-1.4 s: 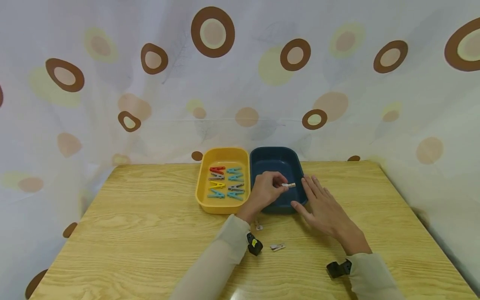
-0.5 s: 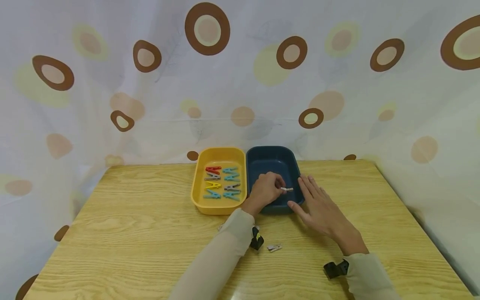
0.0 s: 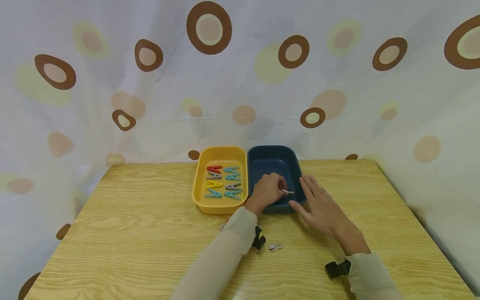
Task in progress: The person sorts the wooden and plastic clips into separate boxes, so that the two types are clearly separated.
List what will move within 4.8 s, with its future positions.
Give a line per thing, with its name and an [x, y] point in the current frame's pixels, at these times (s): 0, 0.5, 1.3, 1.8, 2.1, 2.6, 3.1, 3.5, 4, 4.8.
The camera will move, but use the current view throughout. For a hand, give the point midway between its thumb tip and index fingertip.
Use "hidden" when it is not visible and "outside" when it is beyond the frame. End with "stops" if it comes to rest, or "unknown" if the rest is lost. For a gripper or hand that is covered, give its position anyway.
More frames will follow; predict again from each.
left hand: [290, 189] [290, 184] [283, 181] [275, 191] [269, 198] [251, 207] [238, 211] [234, 218] [232, 224] [235, 226]

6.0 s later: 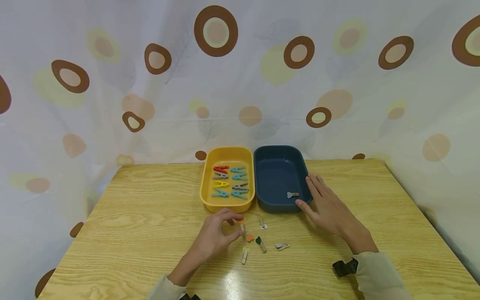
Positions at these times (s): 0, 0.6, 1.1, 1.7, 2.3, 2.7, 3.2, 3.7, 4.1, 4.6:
wooden clip with orange heart: [242, 226] [245, 218] [247, 198] [259, 181] [278, 174] [288, 172] [292, 175] [294, 179] stops
left hand: [249, 222] [253, 214] [255, 196] [267, 181] [285, 173] [294, 171] [298, 174] [300, 177] [301, 176] [298, 173]

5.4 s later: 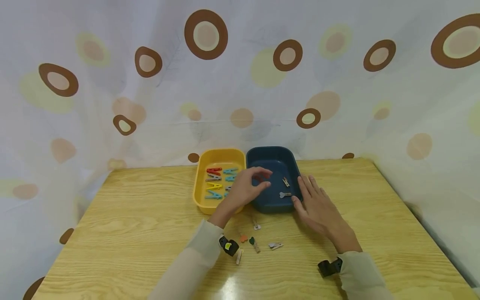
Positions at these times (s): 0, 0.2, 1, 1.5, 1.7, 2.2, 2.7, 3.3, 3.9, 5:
wooden clip with white heart: [256, 224] [256, 224] [256, 224] [256, 224] [256, 224] [256, 224] [259, 229] [261, 227] [263, 222] [264, 193]
left hand: [276, 178] [275, 182] [264, 203] [262, 214] [263, 217] [264, 223] [266, 227] [268, 225] [268, 217] [269, 191]

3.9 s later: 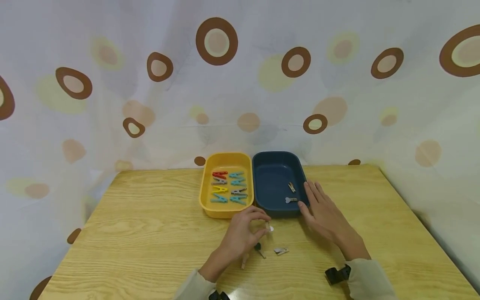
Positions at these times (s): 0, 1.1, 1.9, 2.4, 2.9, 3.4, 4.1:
wooden clip with white heart: [269, 227] [270, 198] [286, 186] [286, 184] [287, 185] [288, 190] [287, 189]
left hand: [274, 222] [275, 195] [289, 183] stops

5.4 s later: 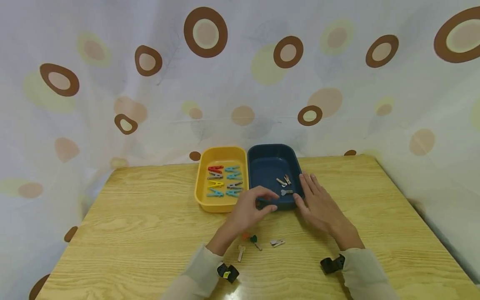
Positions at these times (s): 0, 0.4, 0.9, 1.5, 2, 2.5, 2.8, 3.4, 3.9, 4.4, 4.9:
wooden clip with pale heart: [277, 242] [277, 242] [277, 242] [277, 243] [278, 243] [278, 238] [275, 229] [270, 199] [268, 184] [269, 179] [271, 179]
left hand: [282, 200] [281, 215] [282, 230] [283, 241] [281, 241] [282, 237] [280, 228] [274, 200] [273, 186] [274, 180] [275, 179]

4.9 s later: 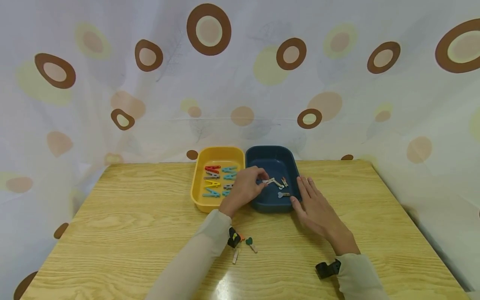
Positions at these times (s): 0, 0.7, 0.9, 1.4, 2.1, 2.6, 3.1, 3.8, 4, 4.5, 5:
wooden clip with pale heart: [269, 181] [267, 185] [267, 185] [266, 186] [266, 191] stops
left hand: [272, 181] [272, 184] [271, 184] [272, 185] [272, 184] [272, 188] [269, 199] [253, 220] [249, 225] [246, 231] [247, 235]

